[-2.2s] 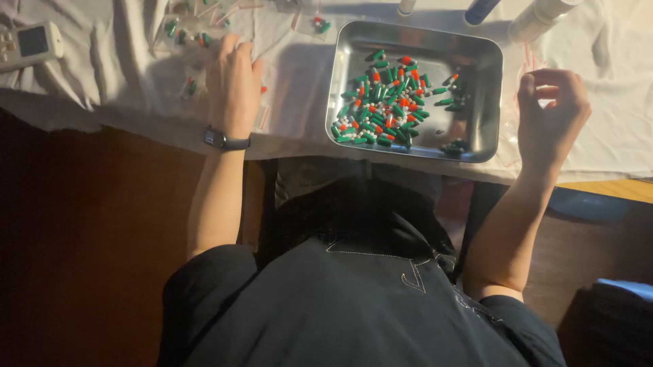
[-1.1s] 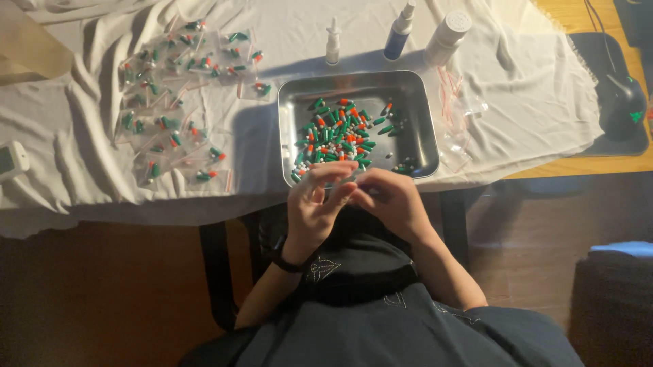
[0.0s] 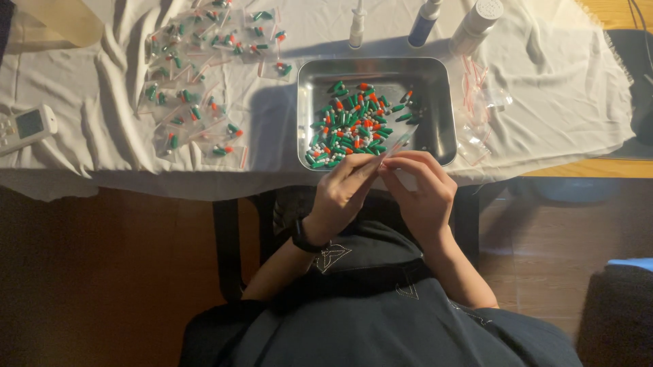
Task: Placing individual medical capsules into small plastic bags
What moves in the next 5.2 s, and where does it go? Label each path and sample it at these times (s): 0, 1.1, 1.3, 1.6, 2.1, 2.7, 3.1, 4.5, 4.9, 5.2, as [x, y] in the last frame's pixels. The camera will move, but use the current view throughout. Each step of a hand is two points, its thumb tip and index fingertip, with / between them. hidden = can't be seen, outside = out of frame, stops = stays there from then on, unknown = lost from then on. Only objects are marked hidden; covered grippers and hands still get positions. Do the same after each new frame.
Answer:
small clear zip bag: [399, 143] [383, 156] [383, 157] [389, 155] [371, 154] [396, 157] [378, 159] [388, 165] [393, 132] [397, 106]
left hand: [378, 169]/[388, 158] [378, 172]/[380, 163] [380, 176]/[382, 166] [380, 181]/[380, 169] [378, 172]/[375, 166] [386, 183]/[386, 174] [373, 172]/[370, 176] [394, 182]/[388, 154] [390, 184]/[386, 147] [394, 119]/[403, 87]
right hand: [379, 163]/[386, 160] [379, 163]/[379, 163] [378, 165]/[378, 164] [379, 166]/[379, 168] [384, 166]/[389, 171] [388, 172]/[391, 174] [386, 166]/[388, 168] [386, 170]/[391, 169] [374, 177]/[376, 166] [442, 140]/[440, 130]

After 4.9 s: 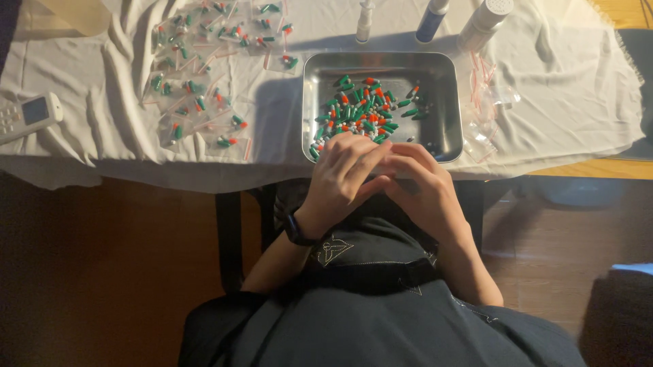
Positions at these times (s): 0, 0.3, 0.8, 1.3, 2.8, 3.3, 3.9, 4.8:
small clear zip bag: [400, 128] [404, 102] hidden hidden [436, 141] [433, 142] [515, 106] [504, 108]
left hand: [396, 180]/[393, 143] [400, 116]/[411, 83] [400, 81]/[404, 83] [435, 82]/[431, 88] [447, 153]/[453, 115] [415, 146]/[412, 145] [255, 107]/[256, 99] [242, 125]/[236, 108]
right hand: [379, 173]/[382, 162] [449, 136]/[447, 126] [491, 125]/[490, 118] [463, 121]/[456, 119] [429, 146]/[442, 142] [428, 144]/[437, 142] [504, 111]/[525, 95] [525, 113]/[518, 105]

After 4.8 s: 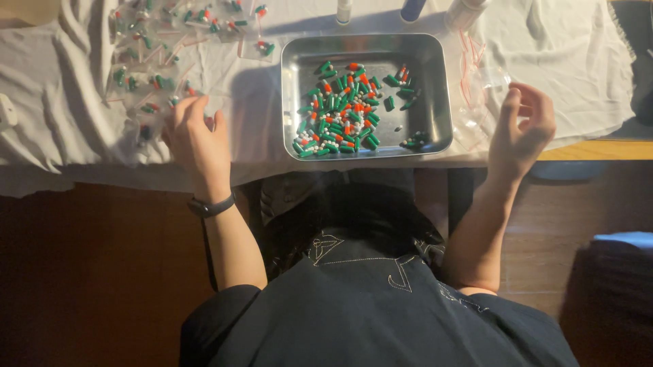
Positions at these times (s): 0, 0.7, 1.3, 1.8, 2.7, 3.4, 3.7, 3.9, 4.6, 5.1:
small clear zip bag: hidden hidden hidden [390, 128] [382, 132] [376, 140] [371, 138] hidden hidden hidden
left hand: [218, 118]/[210, 100] [205, 102]/[207, 97] [363, 150]/[365, 139] [383, 163]/[383, 139] [374, 156]/[380, 140] [374, 158]/[376, 142] [380, 162]/[384, 143] [380, 174]/[383, 146] [364, 92]/[374, 81] [361, 76]/[354, 80]
right hand: [518, 95]/[510, 86] [516, 100]/[504, 91] [359, 157]/[364, 149] [376, 143]/[380, 137] [375, 149]/[379, 148] [368, 152]/[375, 148] [375, 156]/[380, 148] [372, 163]/[371, 152] [392, 117]/[396, 100] [428, 120]/[422, 111]

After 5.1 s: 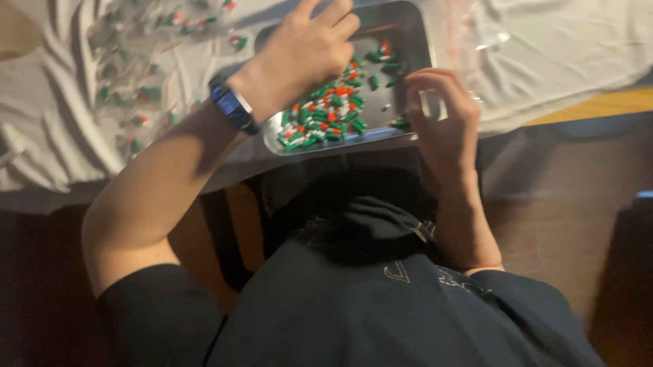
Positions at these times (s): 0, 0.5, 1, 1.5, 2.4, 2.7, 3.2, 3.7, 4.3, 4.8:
small clear zip bag: hidden hidden hidden hidden [341, 25] [355, 13] [355, 26] [436, 85] [493, 41] [490, 46]
left hand: [340, 51]/[333, 56] [306, 41]/[315, 46] [335, 69]/[320, 43] [337, 53]/[331, 42] [379, 64]/[374, 50] [388, 72]/[381, 50] [398, 60]/[408, 45] [408, 68]/[459, 70] [203, 60]/[172, 25] [217, 77]/[195, 57]
right hand: [415, 93]/[407, 84] [416, 77]/[410, 76] [414, 80]/[405, 78] [406, 79]/[398, 82] [404, 82]/[397, 84] [403, 81]/[394, 82] [406, 82]/[398, 82] [418, 76]/[428, 70] [515, 13]/[518, 6] [510, 19]/[509, 21]

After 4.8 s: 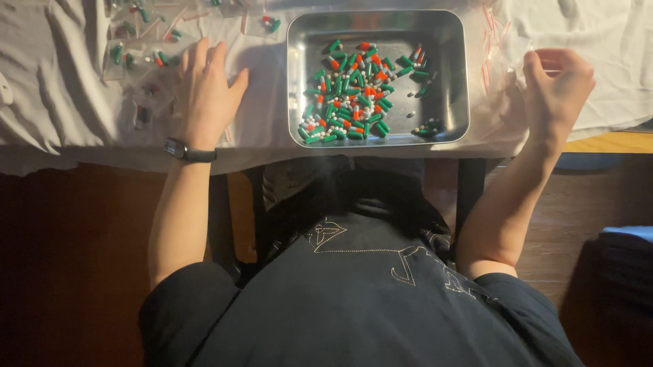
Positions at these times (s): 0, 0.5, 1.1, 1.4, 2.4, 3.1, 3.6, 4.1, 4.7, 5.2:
small clear zip bag: [513, 76] [515, 58] [515, 58] hidden hidden hidden hidden hidden hidden hidden
small clear zip bag: hidden hidden hidden hidden [377, 136] [389, 125] [394, 121] [383, 139] [380, 142] [378, 145]
left hand: [244, 69]/[224, 45] [224, 69]/[211, 63] [207, 82]/[212, 86] [281, 83]/[285, 74] [375, 137]/[380, 118] [384, 147]/[388, 133] [386, 149]/[393, 137] [376, 148]/[377, 145] [400, 175]/[402, 142] [390, 155]/[386, 123]
right hand: [533, 54]/[531, 56] [559, 58]/[551, 60] [567, 64]/[555, 59] [483, 98]/[480, 90] [382, 138]/[386, 127] [385, 139]/[388, 138] [391, 141]/[390, 144] [390, 145]/[392, 150] [394, 154]/[395, 158] [386, 146]/[386, 137]

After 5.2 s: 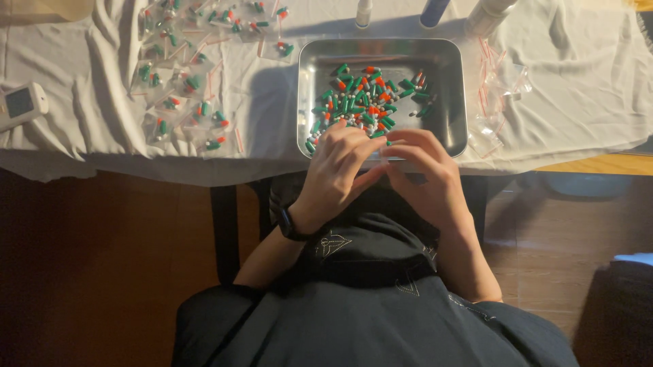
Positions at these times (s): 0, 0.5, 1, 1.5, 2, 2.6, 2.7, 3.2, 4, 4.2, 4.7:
small clear zip bag: [380, 160] [364, 113] [382, 119] [401, 125] [420, 132] [509, 89] [509, 85] [516, 73] [510, 78] stops
small clear zip bag: [191, 83] [191, 83] [191, 83] [191, 83] [191, 83] [191, 83] [191, 83] hidden hidden hidden [256, 71]
left hand: [390, 168]/[386, 138] [372, 124]/[371, 92] [355, 66]/[345, 73] [343, 79]/[346, 80] [426, 137]/[440, 96] [295, 88]/[281, 42] [276, 84]/[259, 41] [243, 86]/[231, 54] [220, 96]/[202, 69] [211, 88]/[210, 83] [241, 79]/[243, 78]
right hand: [386, 159]/[386, 151] [409, 144]/[399, 133] [441, 125]/[430, 122] [440, 129]/[427, 122] [433, 130]/[434, 126] [527, 78]/[516, 77] [526, 76]/[519, 78] [544, 70]/[541, 68] [563, 77]/[559, 77] [564, 78]/[557, 76] [493, 101]/[480, 98]

